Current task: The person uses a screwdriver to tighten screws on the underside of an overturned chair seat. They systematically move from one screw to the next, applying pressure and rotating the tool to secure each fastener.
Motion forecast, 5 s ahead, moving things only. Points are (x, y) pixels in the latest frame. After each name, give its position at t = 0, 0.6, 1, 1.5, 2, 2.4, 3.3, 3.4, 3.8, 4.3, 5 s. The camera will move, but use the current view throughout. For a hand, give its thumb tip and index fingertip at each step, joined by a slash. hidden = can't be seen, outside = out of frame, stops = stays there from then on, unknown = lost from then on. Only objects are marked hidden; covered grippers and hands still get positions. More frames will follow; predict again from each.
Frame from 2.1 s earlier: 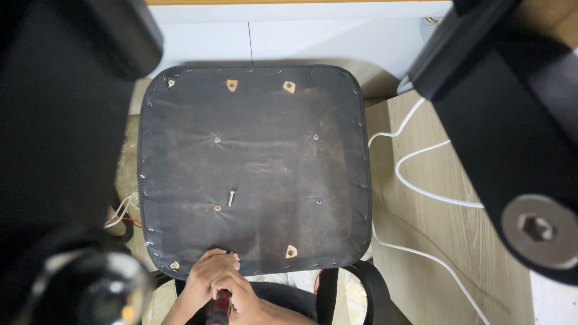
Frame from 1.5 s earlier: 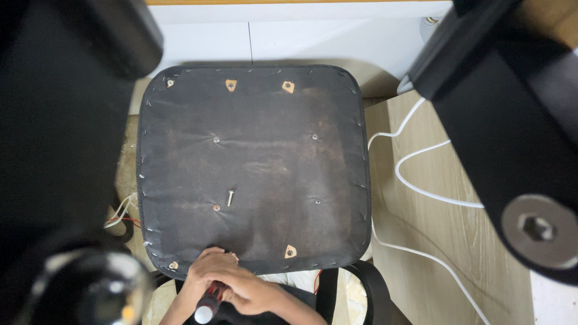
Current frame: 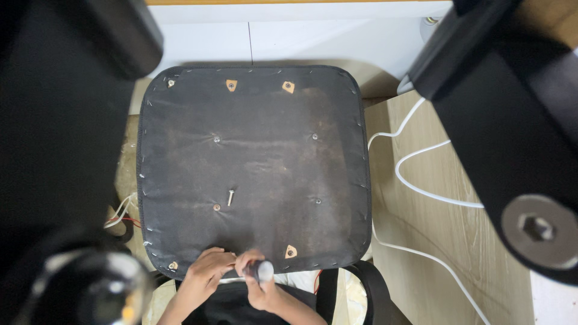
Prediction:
red and black screwdriver: (256, 270) (254, 217) (253, 199) (235, 195) (198, 246) (202, 257) (231, 220) (233, 223) (210, 264) (193, 289) (175, 302)
black chair seat: (254, 169) (258, 169) (266, 169) (272, 170) (267, 170) (268, 170) stops
left hand: (225, 267)/(231, 260) (168, 227)/(144, 210) (184, 236)/(166, 220) (194, 245)/(170, 226) (197, 246)/(190, 225) (211, 242)/(208, 231) (196, 255)/(206, 226) (196, 255)/(206, 226) (194, 254)/(199, 229) (185, 255)/(192, 236) (196, 291)/(196, 276)
right hand: (243, 275)/(240, 267) (251, 237)/(244, 227) (244, 212)/(255, 208) (251, 211)/(253, 201) (222, 235)/(224, 234) (225, 241)/(224, 238) (225, 239)/(224, 234) (225, 241)/(223, 239) (217, 272)/(208, 270) (204, 283)/(193, 275) (189, 298)/(179, 289)

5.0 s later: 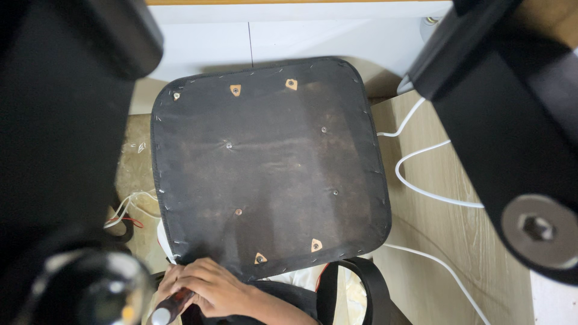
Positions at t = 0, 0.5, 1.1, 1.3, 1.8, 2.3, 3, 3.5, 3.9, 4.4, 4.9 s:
red and black screwdriver: (174, 304) (191, 310) (192, 308) (187, 310) (187, 316) (196, 318) (187, 309) (194, 317) (178, 321) (183, 318) (187, 317)
left hand: (196, 293)/(195, 278) (204, 291)/(207, 276) (198, 283)/(196, 277) (199, 280)/(197, 274) (198, 291)/(197, 283) (201, 285)/(199, 281) (199, 285)/(197, 275) (204, 285)/(206, 273) (199, 287)/(201, 281) (205, 289)/(213, 281) (203, 289)/(205, 276)
right hand: (188, 300)/(178, 291) (198, 316)/(185, 302) (193, 305)/(184, 296) (189, 303)/(185, 298) (195, 320)/(187, 307) (190, 320)/(195, 315) (194, 316)/(182, 303) (179, 310)/(177, 303) (177, 308)/(178, 303) (200, 274)/(196, 274) (191, 273)/(191, 276)

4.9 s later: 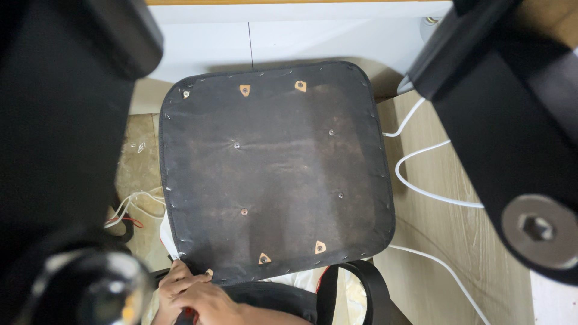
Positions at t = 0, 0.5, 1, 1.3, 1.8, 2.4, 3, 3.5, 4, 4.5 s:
red and black screwdriver: (187, 317) (186, 306) (172, 315) (168, 317) (190, 311) (237, 206) (259, 145) (231, 121) (220, 119) (211, 117)
left hand: (203, 289)/(205, 276) (200, 290)/(196, 283) (203, 290)/(198, 282) (202, 288)/(199, 280) (199, 287)/(196, 281) (208, 252)/(204, 251) (217, 169)/(219, 166) (215, 141)/(215, 139) (214, 140)/(213, 136) (217, 140)/(221, 135)
right hand: (191, 273)/(191, 277) (182, 308)/(184, 287) (198, 277)/(190, 278) (200, 266)/(196, 282) (186, 299)/(190, 295) (232, 212)/(241, 207) (251, 158)/(248, 149) (221, 131)/(220, 121) (213, 129)/(213, 119) (208, 128)/(210, 108)

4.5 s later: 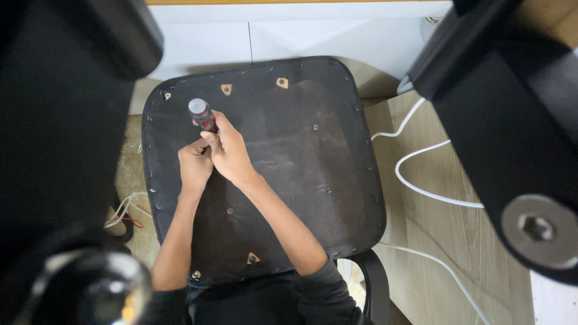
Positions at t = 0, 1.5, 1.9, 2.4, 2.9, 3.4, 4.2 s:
right hand: (202, 130)/(204, 111) (201, 132)/(205, 114) (204, 134)/(209, 117) (207, 134)/(211, 114) (208, 135)/(209, 116) (206, 138)/(212, 121) (208, 137)/(214, 121)

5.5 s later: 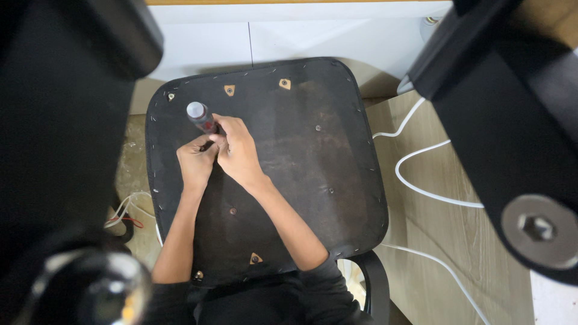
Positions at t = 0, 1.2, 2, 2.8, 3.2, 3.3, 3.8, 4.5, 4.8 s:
red and black screwdriver: (204, 121) (208, 121) (203, 125) (207, 123) (216, 118) (214, 119) (207, 120) stops

